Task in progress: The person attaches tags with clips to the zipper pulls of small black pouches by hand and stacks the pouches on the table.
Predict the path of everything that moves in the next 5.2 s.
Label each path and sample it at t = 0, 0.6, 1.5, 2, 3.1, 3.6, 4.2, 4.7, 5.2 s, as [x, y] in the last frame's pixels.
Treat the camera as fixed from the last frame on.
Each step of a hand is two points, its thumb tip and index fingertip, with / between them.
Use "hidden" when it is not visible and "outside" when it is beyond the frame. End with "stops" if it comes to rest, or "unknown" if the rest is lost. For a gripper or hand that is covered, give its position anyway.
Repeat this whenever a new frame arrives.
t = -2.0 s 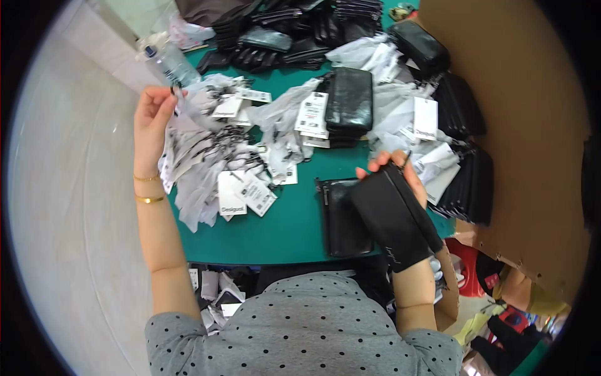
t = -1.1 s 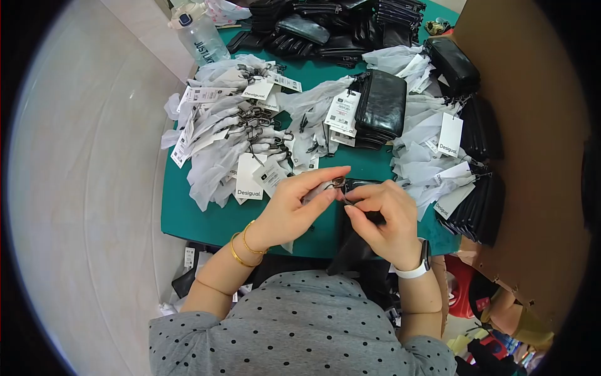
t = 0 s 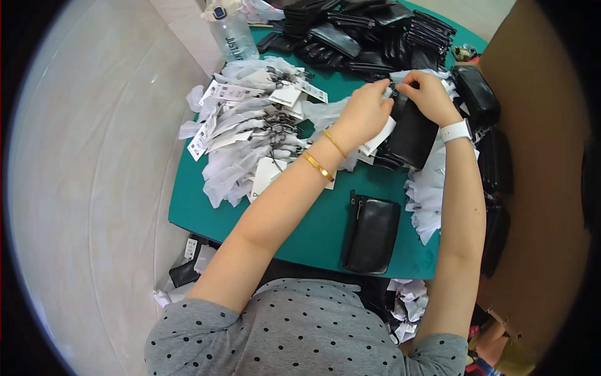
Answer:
black zip pouch: [372, 235] [372, 235] [372, 235] [369, 248] [364, 269] [367, 260] [414, 133] [420, 128] [420, 128]
black zip pouch: hidden hidden hidden hidden hidden hidden [368, 234] [358, 246] [367, 244]
white wrapped strap with clip and tag: [374, 137] [361, 124] [361, 124] [361, 124] [361, 124] [361, 124] hidden hidden hidden
white wrapped strap with clip and tag: hidden hidden [298, 211] [323, 246] [334, 229] [337, 228] [375, 126] [368, 119] [368, 119]
left hand: [391, 100]/[386, 80] [254, 116]/[252, 112] [298, 230]/[310, 202] [327, 245]/[320, 241] [337, 218]/[339, 210] [340, 219]/[345, 214] [389, 87]/[384, 82] [353, 136]/[352, 120] [258, 124]/[256, 120]
right hand: [400, 88]/[407, 89] [357, 128]/[359, 121] [306, 243]/[307, 235] [366, 212]/[365, 194] [348, 226]/[353, 222] [359, 219]/[364, 217] [398, 84]/[404, 81] [355, 209]/[357, 203] [360, 193]/[369, 193]

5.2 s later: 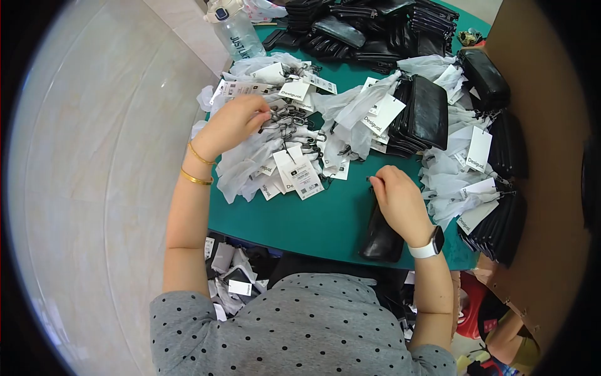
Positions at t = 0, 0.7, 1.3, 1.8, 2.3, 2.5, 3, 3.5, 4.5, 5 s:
black zip pouch: [382, 233] [367, 271] [360, 287] [366, 264] [369, 266] [371, 264] [396, 232] [428, 120] [434, 113] [434, 113]
black zip pouch: hidden [402, 215] [402, 215] [402, 215] [402, 215] [402, 215] [402, 215] [402, 215] [382, 240] [381, 240]
white wrapped strap with clip and tag: [263, 120] [316, 188] [341, 207] [355, 200] [361, 213] [364, 204] [366, 203] [384, 117] [377, 106] [377, 106]
white wrapped strap with clip and tag: hidden hidden hidden hidden hidden hidden hidden hidden [263, 129] [227, 139]
left hand: [266, 117]/[265, 113] [308, 182]/[329, 172] [341, 191]/[352, 205] [352, 206]/[363, 193] [358, 204]/[369, 195] [357, 205]/[370, 194] [367, 177]/[375, 163] [396, 65]/[389, 50] [272, 134]/[271, 125] [196, 111]/[211, 119]
right hand: [373, 181]/[382, 180] [335, 203]/[337, 207] [338, 251]/[345, 244] [365, 218]/[377, 220] [370, 220]/[384, 224] [371, 219]/[385, 223] [398, 173]/[407, 172] [408, 68]/[412, 59] [386, 191]/[396, 190] [390, 188]/[395, 187]

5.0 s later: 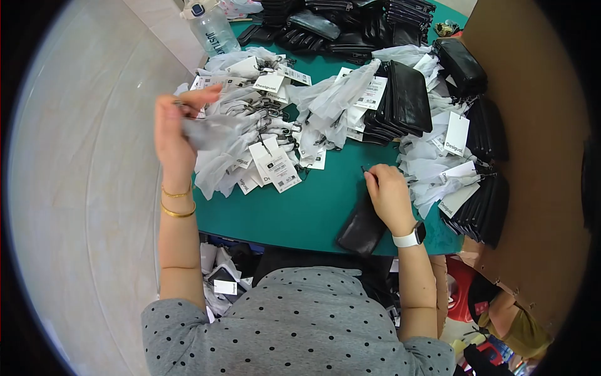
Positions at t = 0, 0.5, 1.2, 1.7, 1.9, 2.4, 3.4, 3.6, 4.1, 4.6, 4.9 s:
black zip pouch: [362, 226] [374, 247] [362, 252] [366, 254] [369, 260] [370, 263] [420, 93] [418, 94] hidden hidden hidden
white wrapped strap with clip and tag: [202, 130] [299, 214] [334, 215] [327, 224] [327, 225] [296, 212] [364, 94] hidden hidden hidden hidden
stack of black pouches with tags: [397, 108] [397, 108] [397, 108] [397, 108] [397, 108] [397, 108] [397, 108] [411, 103] [396, 101] [392, 101] [384, 98]
left hand: [170, 103]/[186, 111] [315, 172]/[331, 200] [339, 193]/[358, 187] [339, 198]/[358, 192] [340, 198]/[356, 188] [345, 201]/[360, 176] [370, 66]/[373, 59] [383, 82]/[387, 71] [368, 105]/[361, 93] [359, 125]/[348, 110] [347, 113]/[342, 103]
right hand: [369, 174]/[373, 174] [368, 189]/[364, 196] [354, 200]/[363, 202] [357, 204]/[366, 206] [357, 212]/[365, 213] [356, 208]/[368, 212] [408, 63]/[417, 52] [423, 97]/[427, 105] [390, 83]/[393, 100] [397, 86]/[388, 97] [390, 88]/[377, 105]

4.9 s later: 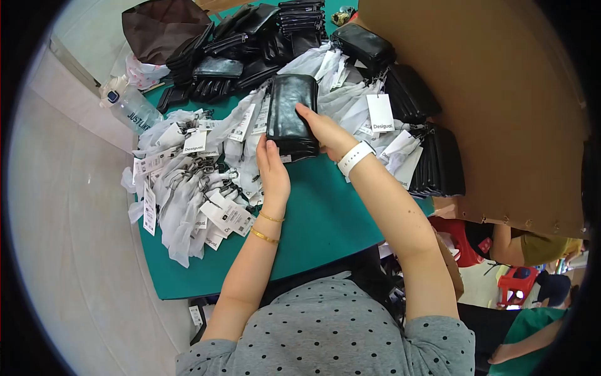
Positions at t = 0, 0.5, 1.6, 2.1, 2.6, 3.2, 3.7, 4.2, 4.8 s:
stack of black pouches with tags: [293, 117] [289, 115] [317, 101] [323, 108] [316, 82] [352, 60] [348, 58] [343, 54] [335, 67]
left hand: [269, 144]/[264, 134] [254, 145]/[263, 138] [308, 157]/[307, 155] [271, 167]/[289, 166] [282, 100]/[312, 91] [331, 64]/[336, 69] [331, 62]/[315, 68] [361, 76]/[337, 55] [352, 188]/[349, 170]
right hand: [297, 104]/[294, 122] [288, 112]/[303, 114] [327, 91]/[323, 90] [334, 94]/[328, 95] [327, 63]/[325, 62] [360, 46]/[364, 35] [338, 47]/[345, 32] [345, 58]/[354, 44] [307, 41]/[309, 29]

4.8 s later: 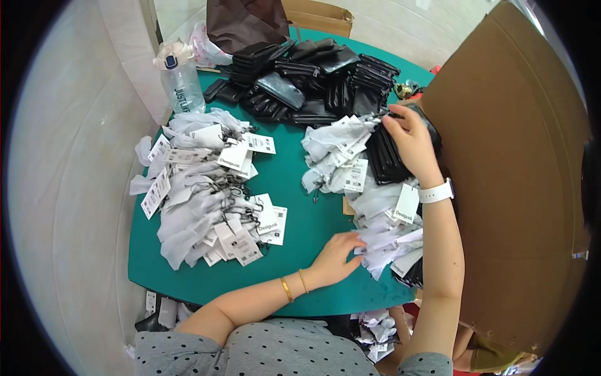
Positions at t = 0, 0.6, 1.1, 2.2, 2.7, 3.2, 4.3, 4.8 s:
stack of black pouches with tags: [393, 150] [404, 139] stops
stack of black pouches without tags: [252, 62] [249, 65] [247, 76] hidden hidden hidden hidden hidden
left hand: [359, 261]/[363, 245] [356, 238]/[360, 230] [354, 235]/[355, 228] unknown
right hand: [386, 121]/[391, 108] [245, 53]/[245, 35] [244, 70]/[236, 63] unknown

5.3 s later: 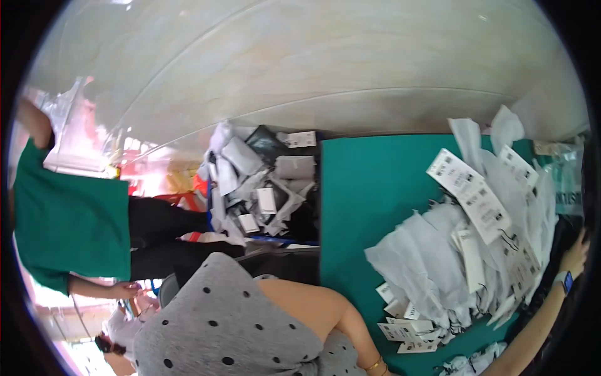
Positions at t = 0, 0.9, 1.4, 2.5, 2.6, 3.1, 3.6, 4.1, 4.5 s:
left hand: outside outside outside outside outside outside/[367, 373] outside [335, 360]/[328, 369] outside

